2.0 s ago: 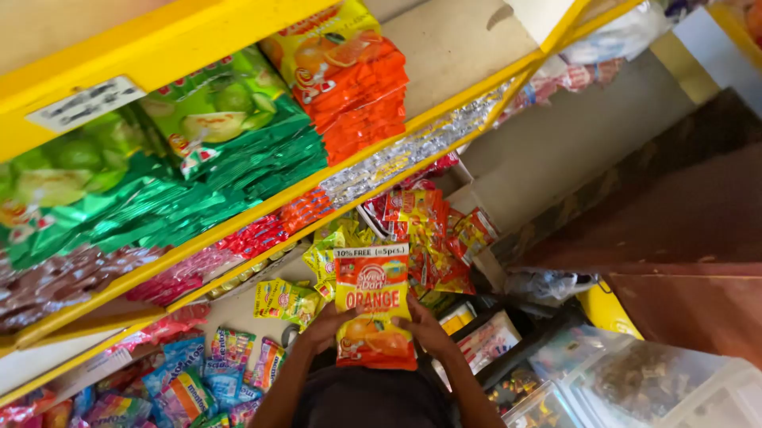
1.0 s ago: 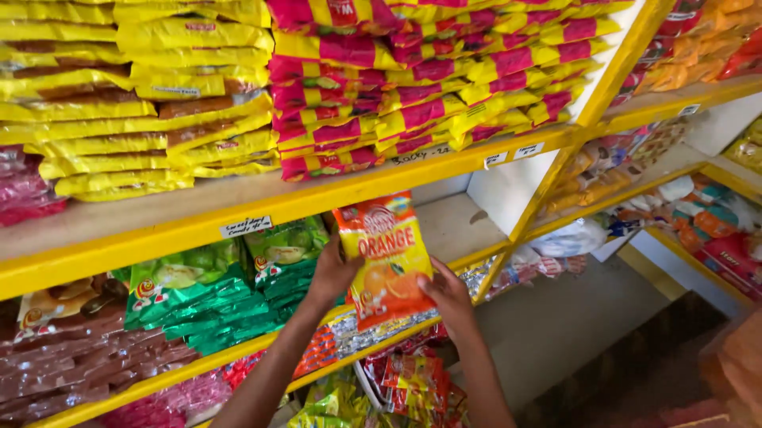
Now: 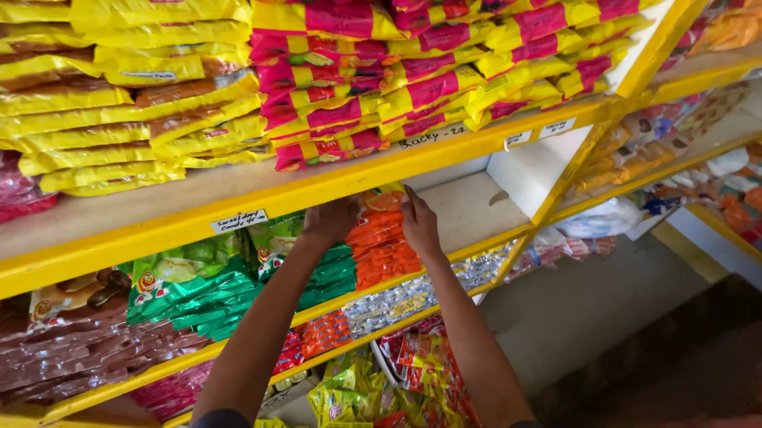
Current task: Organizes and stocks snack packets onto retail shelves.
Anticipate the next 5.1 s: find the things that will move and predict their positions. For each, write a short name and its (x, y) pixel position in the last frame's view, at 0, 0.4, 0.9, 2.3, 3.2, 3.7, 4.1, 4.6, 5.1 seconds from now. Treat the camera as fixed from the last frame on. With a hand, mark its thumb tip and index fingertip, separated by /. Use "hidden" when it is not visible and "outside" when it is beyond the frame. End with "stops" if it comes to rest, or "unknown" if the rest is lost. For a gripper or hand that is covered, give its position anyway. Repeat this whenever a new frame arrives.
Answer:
left hand: (357, 205)/(352, 197) (362, 211)/(353, 201) (423, 417)/(430, 387) outside outside outside outside outside outside
right hand: (405, 198)/(405, 186) (420, 350)/(417, 352) outside outside outside outside outside outside outside

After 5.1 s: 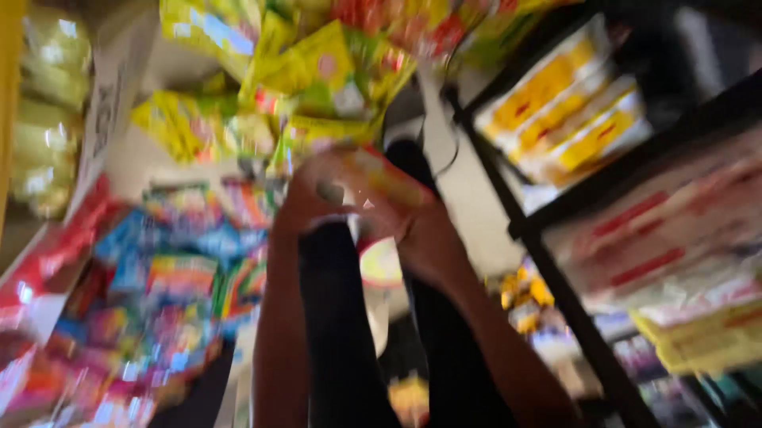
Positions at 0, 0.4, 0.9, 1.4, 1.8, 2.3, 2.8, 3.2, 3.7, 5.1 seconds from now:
orange Sweet Dart candy packet: (375, 188) (372, 195) (392, 198) (420, 150) (369, 175) (355, 188) (350, 230) (290, 352) hidden hidden
left hand: (349, 232)/(351, 186) (362, 203)/(346, 146) (392, 198)/(376, 163) (382, 218)/(377, 161) (374, 196)/(369, 179) (328, 188)/(322, 168) (323, 179)/(311, 143) (207, 247)/(157, 156) unknown
right hand: (390, 224)/(386, 202) (373, 225)/(374, 194) (402, 210)/(406, 162) (455, 126)/(458, 108) (387, 208)/(379, 189) (389, 238)/(380, 209) (376, 275)/(378, 207) (380, 417)/(435, 242) unknown

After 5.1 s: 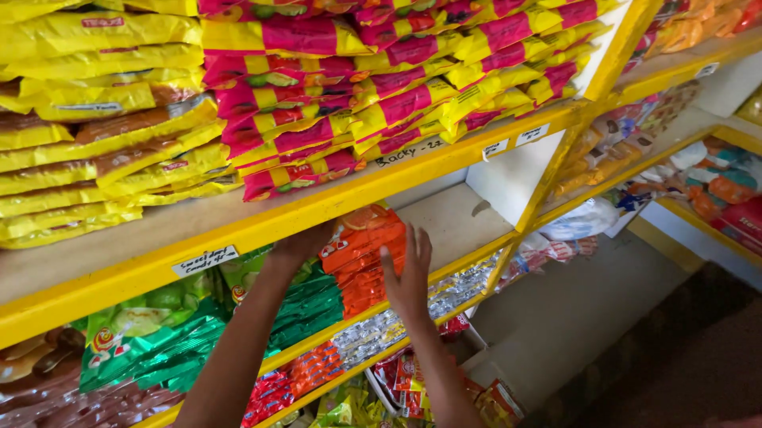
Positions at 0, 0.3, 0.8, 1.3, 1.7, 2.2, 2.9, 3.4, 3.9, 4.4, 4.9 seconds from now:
orange Sweet Dart candy packet: (361, 228) (378, 231) stops
left hand: (336, 214)/(330, 199) (360, 275)/(345, 238) outside outside outside outside outside outside outside outside outside
right hand: (379, 252)/(404, 223) (410, 366)/(426, 348) outside outside outside outside outside outside outside outside outside

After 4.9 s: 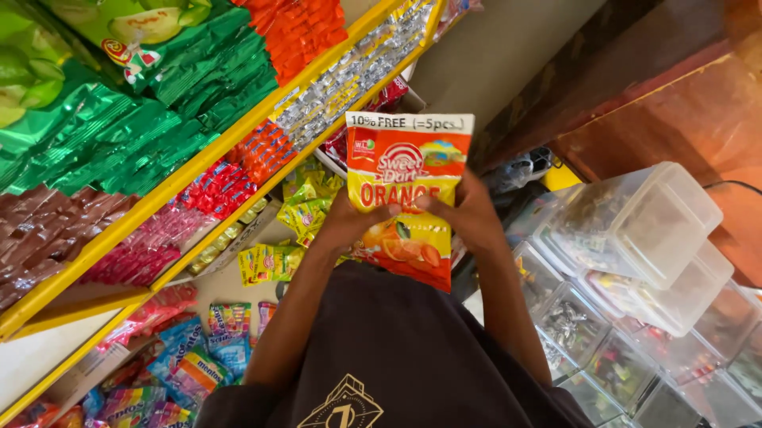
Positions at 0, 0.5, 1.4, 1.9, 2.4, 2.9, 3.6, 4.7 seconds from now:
orange Sweet Dart candy packet: (405, 200) (409, 193) (307, 93) outside outside outside outside hidden
left hand: (398, 207)/(392, 169) (397, 224)/(393, 189) (282, 121)/(233, 82) outside outside outside outside (286, 337)/(281, 344)
right hand: (426, 188)/(433, 162) (429, 190)/(436, 160) (382, 137)/(375, 120) outside outside outside (346, 109)/(359, 83) (375, 317)/(377, 322)

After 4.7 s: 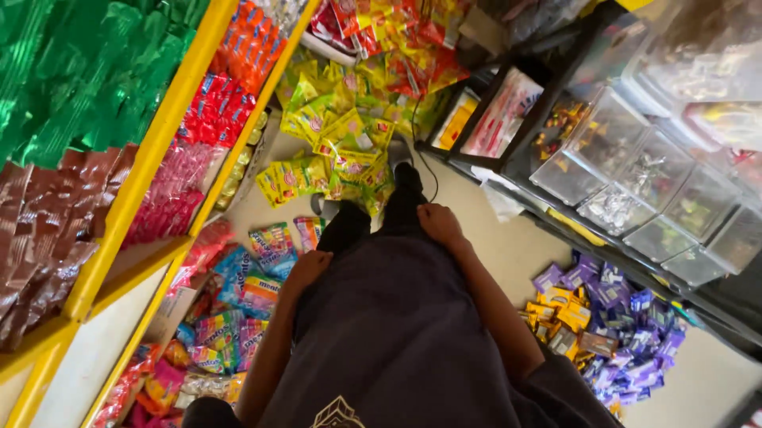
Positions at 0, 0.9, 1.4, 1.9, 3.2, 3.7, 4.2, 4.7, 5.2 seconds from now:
orange Sweet Dart candy packet: (433, 71) (433, 71) (433, 71) (441, 77) (374, 172) (357, 149) outside outside (373, 35)
left hand: (332, 252)/(329, 259) (353, 265)/(345, 276) (398, 225)/(399, 231) (389, 251)/(391, 254) (357, 181)/(356, 172) (321, 142)/(325, 146) (328, 97)/(341, 39) (358, 61)/outside (357, 111)/(297, 71)
right hand: (419, 206)/(422, 210) (417, 184)/(420, 184) (426, 119)/(422, 127) (420, 119)/(420, 118) (385, 191)/(376, 184) (370, 150)/(364, 123) outside/(354, 25) outside (389, 47)/(372, 19)

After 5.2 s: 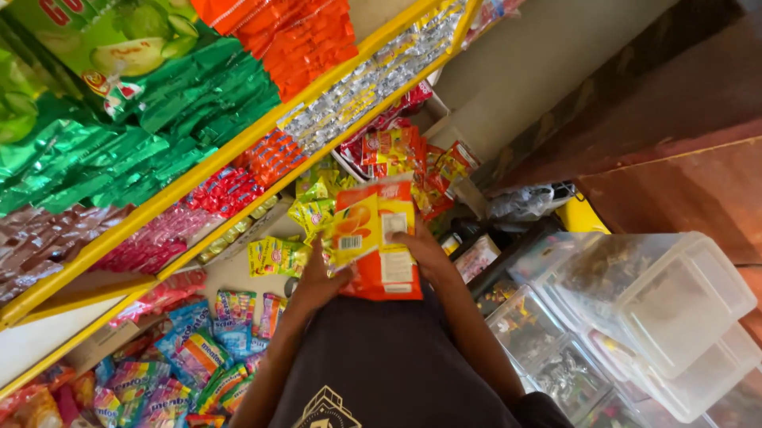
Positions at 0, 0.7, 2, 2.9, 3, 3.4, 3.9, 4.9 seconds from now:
orange Sweet Dart candy packet: (376, 240) (298, 245) outside outside outside outside outside outside
left hand: (351, 270)/(321, 229) (300, 277)/(303, 243) outside outside outside outside outside (336, 313)/(332, 315)
right hand: (388, 239)/(384, 214) (371, 239)/(378, 198) outside outside outside outside (343, 36)/(363, 3) (400, 274)/(400, 274)

